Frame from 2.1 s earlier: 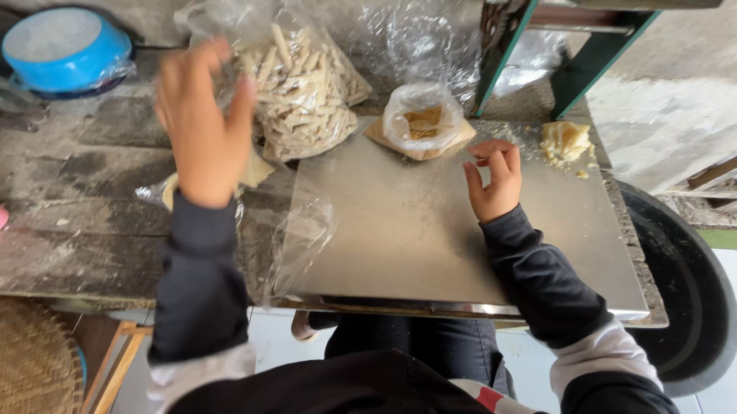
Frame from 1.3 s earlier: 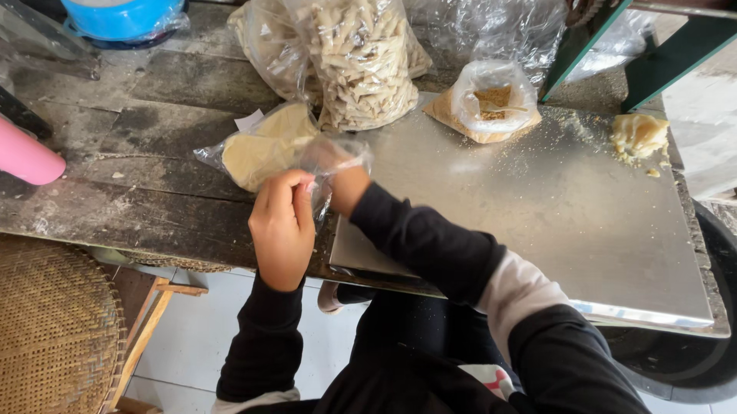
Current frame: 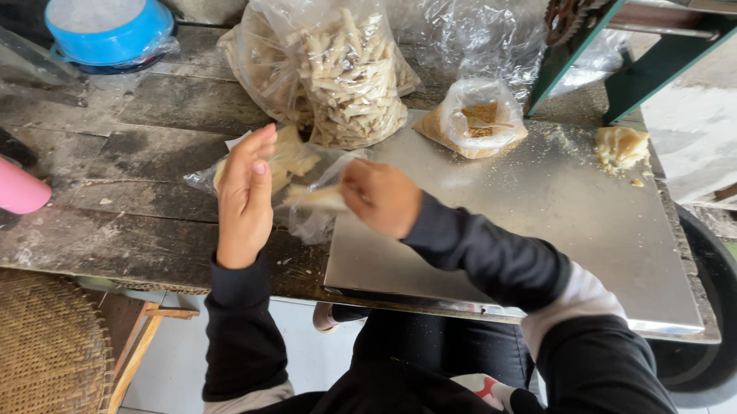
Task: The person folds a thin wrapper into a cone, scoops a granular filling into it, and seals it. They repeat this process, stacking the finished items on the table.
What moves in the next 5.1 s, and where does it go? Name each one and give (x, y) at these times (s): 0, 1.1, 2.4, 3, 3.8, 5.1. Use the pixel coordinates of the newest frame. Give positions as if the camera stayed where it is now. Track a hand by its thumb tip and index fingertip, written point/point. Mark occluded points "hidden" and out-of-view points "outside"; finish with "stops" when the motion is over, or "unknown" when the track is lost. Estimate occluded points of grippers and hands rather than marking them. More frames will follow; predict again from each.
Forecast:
clear plastic bag of wrappers: (286, 178) (301, 192) stops
stack of triangular wrappers: (322, 198) (536, 180) (527, 200) (527, 201) (528, 191) (520, 200)
thin triangular wrapper: hidden hidden (591, 155) (572, 153) (574, 163) (574, 163)
left hand: (263, 162)/(269, 135) (509, 187)/(522, 175) (514, 206)/(519, 195) (515, 207)/(520, 196) (506, 206)/(519, 191) (507, 196)/(512, 193)
right hand: (349, 193)/(351, 189) (539, 204)/(537, 189) (602, 150)/(597, 143) (560, 176)/(550, 159) (532, 211)/(527, 202) (599, 155)/(591, 148)

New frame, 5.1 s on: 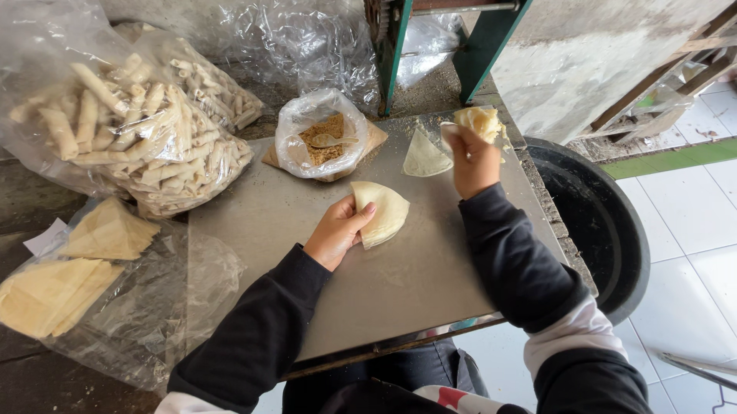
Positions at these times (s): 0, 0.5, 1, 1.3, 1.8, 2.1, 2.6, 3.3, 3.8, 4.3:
stack of triangular wrappers: (380, 212) (379, 213) (380, 212) (379, 211) (378, 209) (374, 203) (373, 202) (371, 197) stops
thin triangular wrapper: (450, 137) (425, 155) (424, 155) (427, 154) (428, 160) stops
left hand: (372, 206)/(380, 200) (372, 207)/(381, 201) (372, 207)/(380, 201) (371, 205)/(380, 198) (362, 194)/(377, 193) (366, 216)/(380, 192) (371, 223)/(382, 194) (376, 219)/(383, 190) (380, 219)/(383, 188) (382, 222)/(384, 187)
right hand: (453, 137)/(444, 131) (435, 173)/(416, 161) (430, 176)/(414, 162) (430, 179)/(413, 163) (400, 183)/(400, 162) (393, 226)/(384, 207) (392, 224)/(385, 209) (391, 220)/(385, 213) stops

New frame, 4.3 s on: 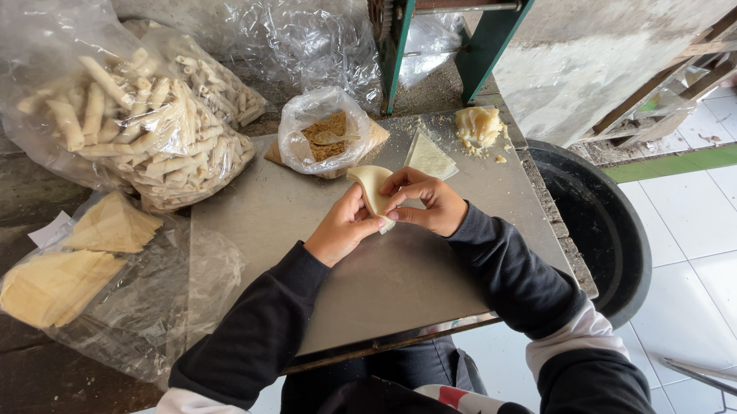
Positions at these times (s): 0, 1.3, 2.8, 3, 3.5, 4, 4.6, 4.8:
stack of triangular wrappers: (373, 192) (378, 204) (378, 204) (376, 198) (374, 195) (376, 195) (379, 205) (381, 205)
thin triangular wrapper: hidden hidden hidden hidden hidden hidden (388, 187) (437, 150)
left hand: (383, 220)/(385, 185) (376, 203)/(378, 189) (367, 194)/(378, 190) (365, 201)/(377, 186) (378, 212)/(383, 187) stops
right hand: (392, 219)/(387, 212) (451, 142)/(439, 134) (411, 177)/(413, 163) (397, 198)/(392, 178) (392, 215)/(385, 208) (395, 213)/(387, 208) (397, 191)/(392, 183) (454, 137)/(450, 133)

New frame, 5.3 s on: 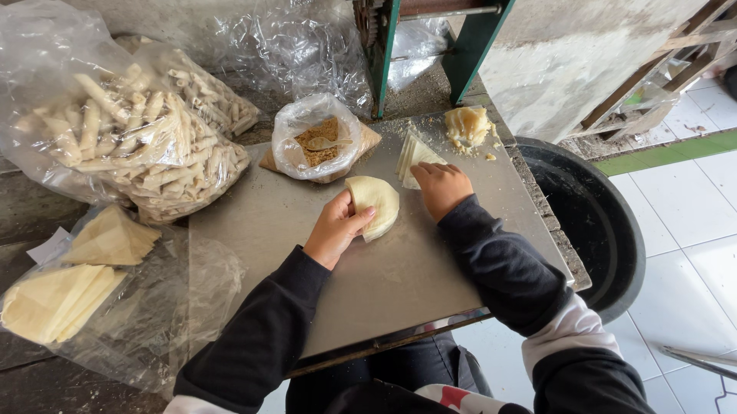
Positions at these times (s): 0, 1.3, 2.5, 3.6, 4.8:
left hand: (372, 209)/(375, 193) (376, 218)/(380, 189) (379, 210)/(381, 193) (381, 221)/(384, 192) (380, 209)/(381, 191)
right hand: (427, 180)/(415, 169) (391, 220)/(385, 205) (440, 181)/(421, 175) (395, 226)/(390, 214) (461, 146)/(460, 137)

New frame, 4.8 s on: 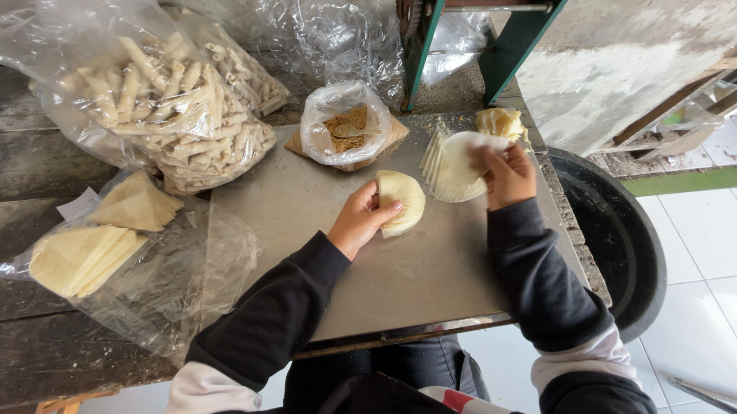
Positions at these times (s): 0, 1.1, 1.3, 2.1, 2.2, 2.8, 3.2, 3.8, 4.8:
thin triangular wrapper: (466, 156) (460, 171) (460, 171) hidden hidden hidden hidden hidden hidden
thin triangular wrapper: hidden hidden hidden (430, 180) (463, 168) (457, 176) (462, 175) (462, 175) hidden
left hand: (400, 204)/(402, 186) (397, 199)/(404, 186) (400, 216)/(408, 191) (406, 211)/(409, 192) (405, 211)/(408, 193) (403, 211)/(406, 193) (401, 207)/(406, 192) (405, 225)/(413, 195) (403, 224)/(412, 189)
right hand: (490, 148)/(489, 139) (423, 214)/(425, 185) (417, 226)/(412, 208) (450, 175)/(450, 171) (486, 155)/(482, 153) (464, 194)/(450, 186) (449, 203)/(446, 190) (421, 225)/(419, 211) (466, 190)/(455, 184)

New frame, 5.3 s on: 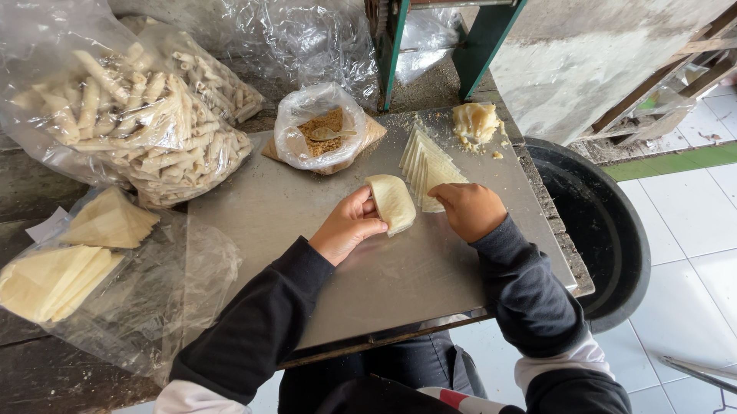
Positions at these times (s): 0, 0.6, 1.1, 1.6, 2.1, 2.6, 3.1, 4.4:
right hand: (439, 200)/(432, 194) (409, 224)/(403, 214) (408, 225)/(402, 215) (405, 228)/(403, 218) (410, 222)/(405, 216) (406, 228)/(404, 222) stops

